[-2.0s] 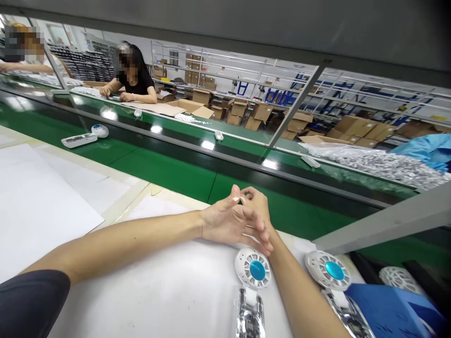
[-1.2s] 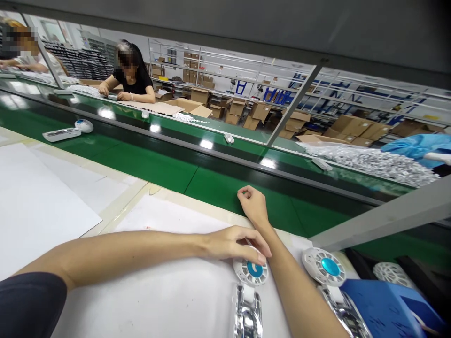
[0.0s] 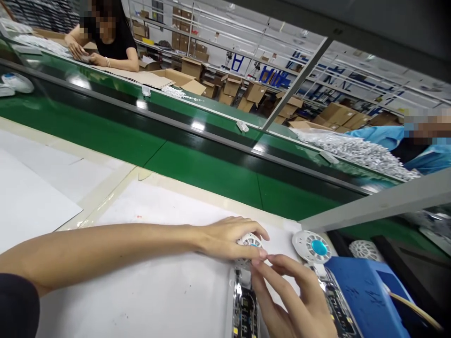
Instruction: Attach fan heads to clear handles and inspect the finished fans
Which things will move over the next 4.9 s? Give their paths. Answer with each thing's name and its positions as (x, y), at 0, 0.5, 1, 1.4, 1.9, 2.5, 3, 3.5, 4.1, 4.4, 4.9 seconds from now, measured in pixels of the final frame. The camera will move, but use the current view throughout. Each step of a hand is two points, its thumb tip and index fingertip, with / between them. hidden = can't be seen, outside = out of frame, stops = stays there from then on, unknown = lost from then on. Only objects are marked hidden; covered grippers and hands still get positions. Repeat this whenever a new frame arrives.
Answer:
white handheld fan with clear handle: (245, 284) (244, 286) (244, 290) (244, 292) (243, 293) (244, 296) (245, 298) (267, 303) (274, 321) (274, 321) (266, 316)
left hand: (271, 258)/(270, 244) (271, 250)/(268, 250) (269, 276)/(260, 252) (270, 271)/(260, 253) (269, 268)/(262, 256) (273, 288)/(257, 255) (271, 274)/(254, 258) (259, 256)/(264, 256) (258, 259)/(280, 261) (257, 257)/(270, 264) (251, 257)/(258, 262)
right hand: (261, 264)/(256, 261) (270, 261)/(269, 264) (264, 261)/(265, 261) (267, 262)/(267, 260) (265, 261)/(268, 258) (262, 264)/(265, 259) (264, 264)/(265, 260) (274, 265)/(269, 262) (272, 263)/(268, 269) (272, 262)/(267, 264) (269, 256)/(269, 265)

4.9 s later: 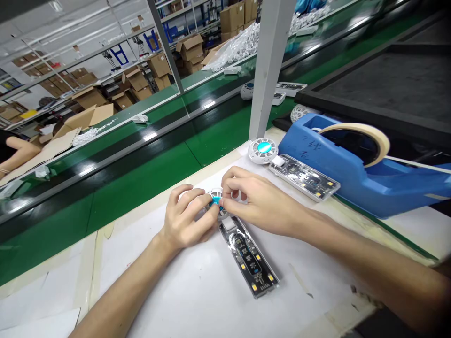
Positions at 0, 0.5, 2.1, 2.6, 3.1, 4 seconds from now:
white handheld fan with clear handle: (240, 244) (241, 243) (233, 247) (236, 247) (238, 247) (205, 205)
white handheld fan with clear handle: (286, 88) (286, 88) (286, 88) (286, 88) (286, 88) (199, 132)
left hand: (214, 212)/(219, 210) (212, 213)/(217, 212) (202, 217)/(204, 210) unknown
right hand: (224, 198)/(228, 204) (223, 200)/(228, 205) (214, 211)/(207, 192) (214, 213)/(210, 192) (214, 210)/(209, 190) (193, 127)/(195, 122)

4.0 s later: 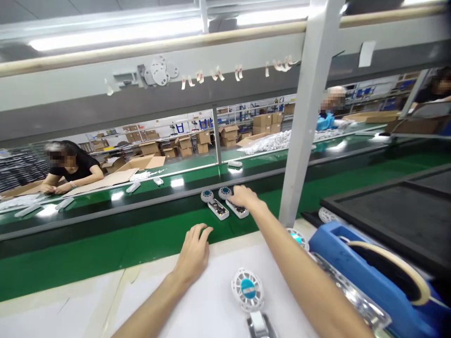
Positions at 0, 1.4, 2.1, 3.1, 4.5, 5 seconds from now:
white handheld fan with clear handle: (233, 202) (209, 159) (206, 163) (209, 164) hidden (236, 170)
white handheld fan with clear handle: (214, 204) (170, 177) (161, 179) (155, 181) (147, 200) (143, 207)
left hand: (205, 239)/(212, 228) (186, 188)/(169, 173) (178, 191)/(163, 167) (172, 187)/(155, 167) (160, 191)/(147, 191) unknown
right hand: (231, 199)/(233, 194) (209, 177)/(208, 159) (202, 182)/(200, 153) (204, 177)/(200, 153) unknown

